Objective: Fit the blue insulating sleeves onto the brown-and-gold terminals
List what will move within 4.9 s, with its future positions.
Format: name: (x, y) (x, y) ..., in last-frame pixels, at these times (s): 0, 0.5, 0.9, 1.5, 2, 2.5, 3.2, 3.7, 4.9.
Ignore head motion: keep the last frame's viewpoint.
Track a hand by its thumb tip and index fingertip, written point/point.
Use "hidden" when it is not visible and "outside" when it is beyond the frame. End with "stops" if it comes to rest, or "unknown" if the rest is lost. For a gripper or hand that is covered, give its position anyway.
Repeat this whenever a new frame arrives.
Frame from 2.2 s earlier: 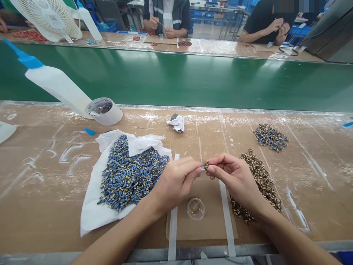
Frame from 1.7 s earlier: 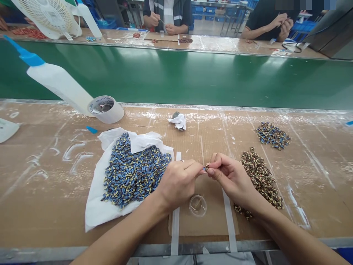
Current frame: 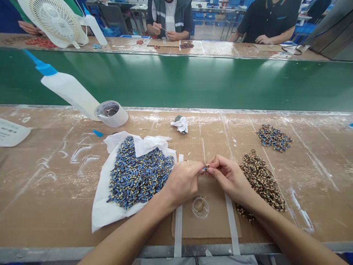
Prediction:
small blue sleeve: (204, 169) (203, 170) (208, 160) hidden hidden hidden hidden hidden hidden
brown-and-gold terminal: (207, 166) (206, 168) (211, 157) hidden hidden hidden hidden hidden hidden
small blue sleeve: hidden hidden hidden hidden hidden hidden (203, 176) (204, 174) (197, 169)
left hand: (199, 172)/(201, 179) (195, 175)/(199, 178) (193, 159)/(196, 160) (153, 156)/(149, 158) (151, 148)/(147, 152) (182, 162)/(189, 157) (206, 176)/(201, 175) (205, 175)/(209, 175) (197, 168)/(206, 165)
right hand: (209, 169)/(211, 174) (206, 169)/(211, 174) (214, 158)/(214, 162) (283, 131)/(284, 129) (274, 127)/(275, 123) (232, 161)/(234, 165) (231, 188)/(225, 183) (206, 206)/(204, 204) (203, 204)/(198, 207)

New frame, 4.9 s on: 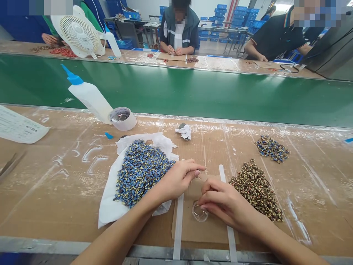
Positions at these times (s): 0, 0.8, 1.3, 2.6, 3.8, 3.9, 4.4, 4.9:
small blue sleeve: (199, 173) (199, 173) hidden hidden (207, 181) stops
thin wooden glue pick: (199, 208) (199, 208) (199, 208) (200, 206) (213, 177) (213, 177) stops
left hand: (199, 172)/(207, 170) (200, 170)/(204, 169) (194, 173)/(193, 179) (197, 175)/(201, 176) (207, 185)/(210, 185) stops
right hand: (203, 206)/(199, 209) (204, 206)/(200, 209) (204, 204)/(202, 207) (207, 202)/(204, 205) (220, 174)/(219, 178) (219, 175)/(219, 178) (217, 177)/(216, 180) (217, 179)/(215, 183)

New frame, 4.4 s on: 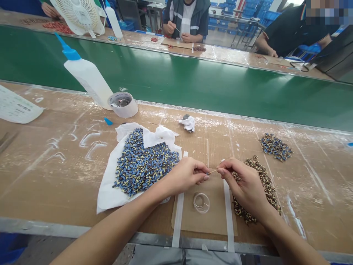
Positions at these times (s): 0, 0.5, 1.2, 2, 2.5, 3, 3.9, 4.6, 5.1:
small blue sleeve: (208, 174) (209, 175) (207, 176) (208, 173) (206, 172) (206, 170) (205, 160) (205, 161) (205, 164)
thin wooden glue pick: (214, 171) (214, 172) (212, 175) (203, 200) stops
left hand: (209, 178)/(212, 179) (208, 178)/(213, 180) (207, 178)/(210, 182) (207, 175)/(210, 175) (208, 174)/(207, 174) (206, 172)/(206, 172) (204, 163)/(207, 163) (204, 163)/(206, 166) (204, 163)/(201, 169)
right hand: (221, 170)/(220, 173) (221, 172)/(219, 176) (219, 175)/(214, 178) (243, 169)/(236, 167) (242, 166)/(241, 168) (242, 165)/(238, 165) (212, 161)/(211, 157) (210, 162)/(210, 161) (210, 165)/(209, 167)

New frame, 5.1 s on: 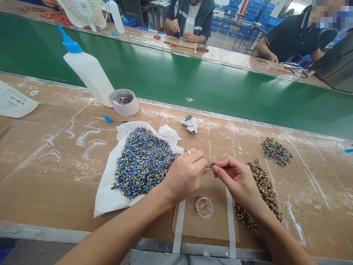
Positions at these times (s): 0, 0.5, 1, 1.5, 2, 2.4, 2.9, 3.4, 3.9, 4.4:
small blue sleeve: (210, 166) (208, 172) (207, 170) (210, 165) (210, 168) (208, 169) (210, 164) (210, 167) (209, 168) (220, 155)
brown-and-gold terminal: (213, 164) (211, 170) (209, 168) (213, 163) (213, 166) (211, 167) (213, 162) (213, 165) (211, 166) (223, 152)
left hand: (208, 166)/(205, 171) (204, 170)/(203, 176) (203, 169)/(202, 175) (207, 168)/(205, 173) (205, 169)/(201, 179) (198, 172)/(200, 179) (204, 166)/(204, 173) (207, 169)/(203, 178) (202, 172)/(201, 179) (200, 160)/(198, 162)
right hand: (214, 168)/(214, 170) (212, 172)/(215, 178) (211, 171)/(212, 175) (216, 167)/(215, 165) (214, 169)/(216, 172) (212, 170)/(215, 175) (215, 166)/(214, 164) (214, 169)/(216, 172) (212, 169)/(216, 174) (229, 154)/(226, 158)

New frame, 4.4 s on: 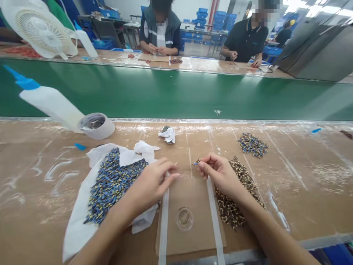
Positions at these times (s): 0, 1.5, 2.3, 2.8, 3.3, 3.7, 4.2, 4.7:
small blue sleeve: hidden hidden hidden hidden (183, 178) (186, 181) (187, 182) (189, 183)
left hand: (175, 174)/(175, 175) (174, 175)/(176, 180) (174, 175)/(175, 180) (178, 177)/(185, 185) (182, 180)/(189, 178) (184, 182)/(191, 178) (185, 183)/(188, 185) (188, 185)/(191, 185)
right hand: (201, 161)/(202, 165) (214, 159)/(210, 158) (208, 166)/(205, 166) (204, 170)/(201, 171) (197, 184)/(193, 187) (188, 218)/(188, 216) (184, 219)/(182, 225) (188, 202)/(190, 208)

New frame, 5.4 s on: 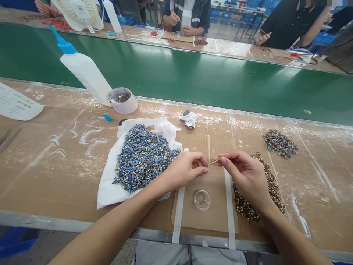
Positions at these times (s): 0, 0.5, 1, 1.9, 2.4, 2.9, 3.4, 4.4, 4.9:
brown-and-gold terminal: hidden hidden hidden hidden hidden (251, 146) (233, 153) (213, 160) (209, 165)
thin wooden glue pick: (214, 162) (213, 163) (212, 164) (199, 194) stops
left hand: (209, 171)/(208, 171) (209, 171)/(208, 171) (208, 171)/(207, 172) (206, 168)/(206, 169) (206, 167)/(206, 168) (206, 167)/(206, 167) (208, 164)/(208, 165) (207, 163)/(207, 166) (203, 166)/(200, 173)
right hand: (222, 161)/(219, 159) (219, 162)/(217, 162) (218, 164)/(216, 164) (245, 158)/(241, 157) (252, 156)/(247, 157) (255, 150)/(249, 147) (236, 153)/(230, 153) (214, 163)/(213, 164) (211, 167)/(214, 173)

